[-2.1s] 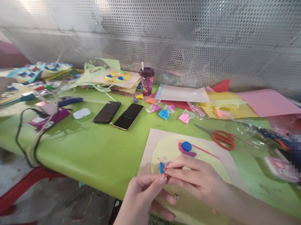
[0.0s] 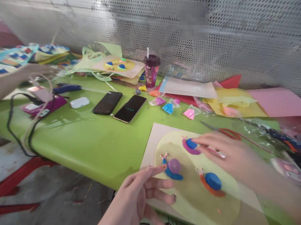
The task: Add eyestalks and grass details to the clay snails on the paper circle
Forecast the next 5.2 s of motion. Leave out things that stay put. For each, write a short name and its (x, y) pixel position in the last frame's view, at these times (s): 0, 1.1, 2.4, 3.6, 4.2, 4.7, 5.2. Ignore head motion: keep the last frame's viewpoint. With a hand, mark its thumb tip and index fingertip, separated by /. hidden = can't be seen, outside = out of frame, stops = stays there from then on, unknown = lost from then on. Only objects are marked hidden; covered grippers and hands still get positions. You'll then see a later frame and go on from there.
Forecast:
pink plastic sculpting tool: (214, 152) (212, 153) (181, 161) hidden hidden (187, 164) (187, 163)
tiny orange clay piece: (163, 167) hidden (163, 176) hidden hidden (167, 168) (165, 168)
right hand: (199, 149)/(193, 145) (209, 148)/(213, 153) (180, 156)/(187, 164) unknown

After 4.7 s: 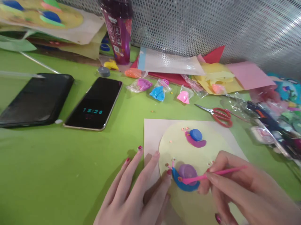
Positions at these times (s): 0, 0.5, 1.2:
left hand: (157, 190)/(171, 174) (158, 193)/(171, 175) (157, 198)/(165, 183)
right hand: (200, 168)/(212, 186) (200, 169)/(205, 187) (197, 176)/(205, 187)

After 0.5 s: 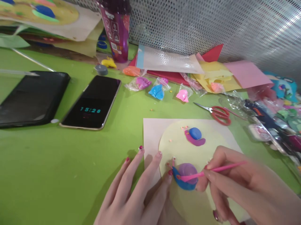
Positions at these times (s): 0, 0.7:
left hand: (158, 191)/(171, 173) (158, 196)/(165, 182)
right hand: (200, 167)/(205, 184) (198, 174)/(205, 185)

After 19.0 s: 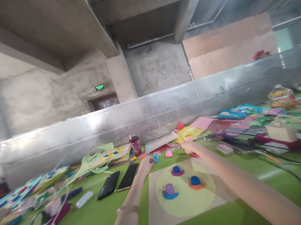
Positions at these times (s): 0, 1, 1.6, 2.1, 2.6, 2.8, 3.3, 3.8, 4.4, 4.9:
left hand: (155, 158)/(155, 158) (158, 151)/(159, 148) (159, 152)/(160, 153) (158, 152)/(160, 153) (159, 152)/(160, 153) (158, 151)/(160, 152) (159, 153)/(161, 153) (159, 153)/(161, 154) (157, 153)/(159, 153) (156, 154)/(158, 155)

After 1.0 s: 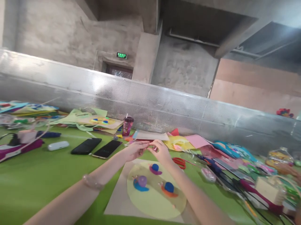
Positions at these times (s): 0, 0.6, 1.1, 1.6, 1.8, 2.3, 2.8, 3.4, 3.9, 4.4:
left hand: (148, 144)/(149, 142) (149, 146)/(148, 147) (147, 145)/(148, 147) (149, 146)/(149, 147) (148, 145)/(149, 146) (148, 146)/(149, 148) (148, 147)/(149, 148) (146, 146)/(147, 147) (144, 146)/(145, 148) (144, 148)/(144, 149)
right hand: (148, 148)/(148, 146) (149, 147)/(148, 148) (149, 147)/(149, 148) (150, 148)/(149, 148) (152, 147)/(151, 147) (154, 147)/(153, 148) (148, 150)/(150, 150) (155, 148)/(153, 148) (164, 154)/(164, 155) (170, 169)/(171, 169)

